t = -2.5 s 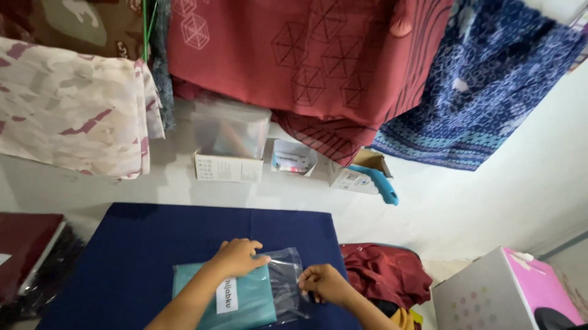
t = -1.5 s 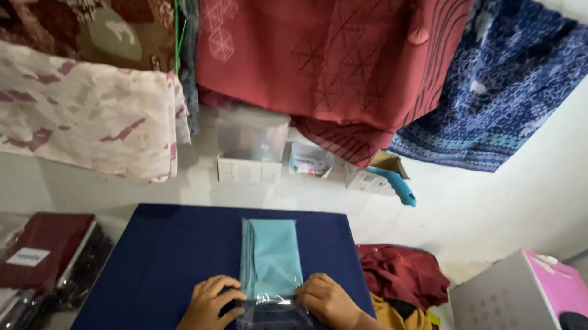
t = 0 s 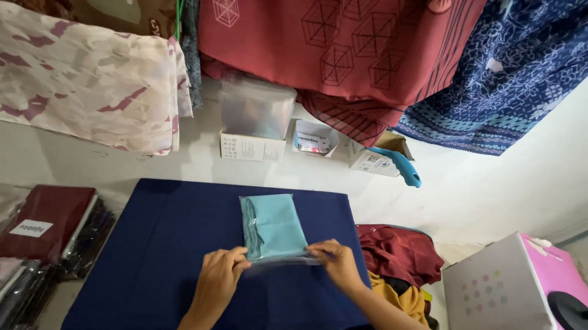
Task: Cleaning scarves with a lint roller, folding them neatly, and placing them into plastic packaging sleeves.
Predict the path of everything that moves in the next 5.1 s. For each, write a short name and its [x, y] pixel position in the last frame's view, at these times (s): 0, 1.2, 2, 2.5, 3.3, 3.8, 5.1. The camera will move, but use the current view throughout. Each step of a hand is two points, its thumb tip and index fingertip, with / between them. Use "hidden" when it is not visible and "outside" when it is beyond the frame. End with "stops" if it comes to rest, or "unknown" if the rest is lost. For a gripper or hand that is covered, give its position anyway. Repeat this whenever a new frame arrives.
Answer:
teal scarf in clear plastic sleeve: [274, 228] [282, 235] [284, 235] [280, 235] stops
left hand: [252, 266]/[244, 254] [254, 265]/[247, 253] [297, 226]/[279, 204] [290, 230]/[280, 205] [290, 233]/[279, 206] [289, 233]/[278, 210] [285, 229]/[277, 212]
right hand: [312, 255]/[306, 250] [313, 249]/[315, 265] [316, 250]/[320, 257] [280, 222]/[290, 205] [280, 223]/[289, 206] [279, 223]/[287, 208] [285, 220]/[289, 206]

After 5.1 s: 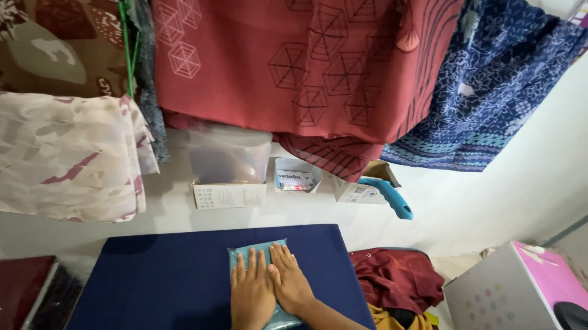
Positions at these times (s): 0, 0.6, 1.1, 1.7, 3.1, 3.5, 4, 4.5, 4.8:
teal scarf in clear plastic sleeve: [264, 282] [264, 286] [267, 285] [272, 276] [266, 306] [264, 302] [264, 301] [264, 305] [270, 309]
left hand: [271, 273]/[260, 255] [270, 273]/[258, 256] outside/[272, 307] [265, 311]/[262, 303] [268, 293]/[258, 269] [268, 293]/[258, 270] [268, 290]/[258, 269] [270, 291]/[258, 270] [268, 277]/[261, 260]
right hand: [269, 266]/[272, 247] [269, 271]/[268, 250] [273, 271]/[269, 250] [313, 329]/[296, 279] [266, 295]/[271, 266] [264, 293]/[272, 265] [262, 293]/[270, 265] [262, 296]/[270, 267] [273, 294]/[278, 265]

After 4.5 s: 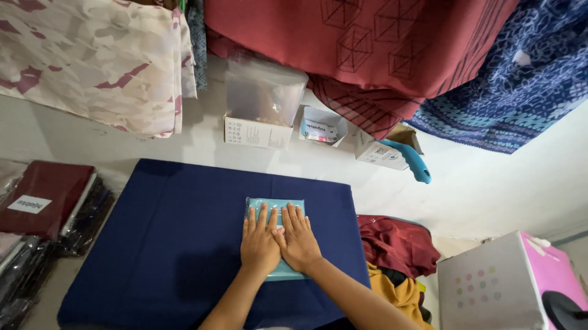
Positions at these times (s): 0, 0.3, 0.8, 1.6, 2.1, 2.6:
teal scarf in clear plastic sleeve: [275, 238] [280, 242] [276, 252] outside outside outside
left hand: [282, 228]/[274, 209] [281, 216]/[277, 201] [264, 223]/[259, 217] outside outside outside
right hand: [275, 230]/[285, 208] [286, 229]/[293, 206] [328, 220]/[328, 205] [321, 214]/[319, 209] unknown

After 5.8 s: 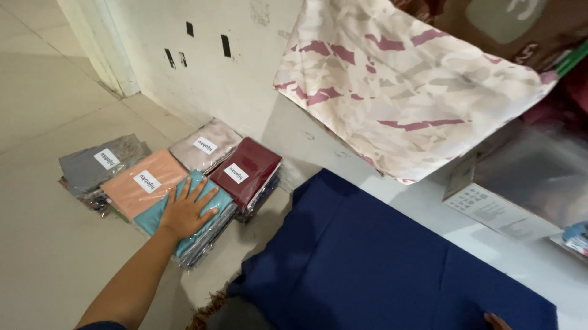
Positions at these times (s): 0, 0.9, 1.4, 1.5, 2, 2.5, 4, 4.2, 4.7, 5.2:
teal scarf in clear plastic sleeve: [184, 211] [168, 274] stops
left hand: [215, 211]/[216, 190] [285, 216]/[285, 184] outside/[437, 311] outside/[430, 313] [381, 311]/[386, 289] outside/[429, 325] unknown
right hand: [481, 323]/[487, 310] outside outside outside outside outside outside outside outside outside

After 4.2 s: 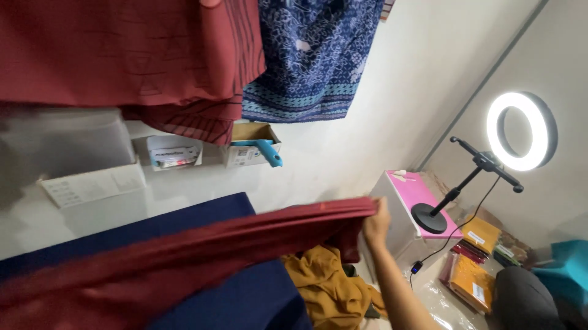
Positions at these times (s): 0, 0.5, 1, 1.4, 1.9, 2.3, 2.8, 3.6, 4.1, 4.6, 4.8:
maroon scarf with music-note print: [175, 264] [127, 313] outside outside outside outside outside outside outside outside outside
right hand: [365, 206]/[367, 200] outside/[205, 309] outside/[102, 297] outside outside/[109, 316] [124, 310]/[132, 305] [175, 279]/[187, 274] outside outside/[245, 325] [285, 254]/[292, 230] [273, 204]/[278, 174]

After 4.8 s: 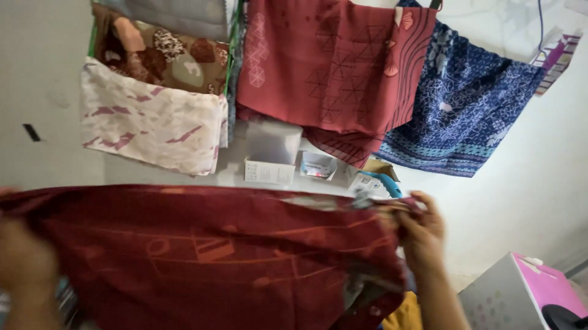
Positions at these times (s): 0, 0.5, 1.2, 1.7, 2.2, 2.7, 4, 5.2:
maroon scarf with music-note print: [221, 258] [254, 273] [257, 270] [255, 261] [253, 258] [251, 259] [254, 256] [207, 255]
left hand: [30, 219]/[33, 197] [174, 223]/[172, 219] [177, 227]/[173, 222] [178, 227]/[174, 222] [177, 226]/[174, 223] [181, 229]/[176, 224] [180, 231]/[175, 232] [67, 211]/[58, 196]
right hand: [400, 217]/[410, 196] [350, 235]/[355, 228] [342, 217]/[347, 215] [343, 224]/[344, 226] [290, 249]/[293, 246] [324, 228]/[326, 225] [335, 220]/[339, 214] [371, 213]/[370, 212]

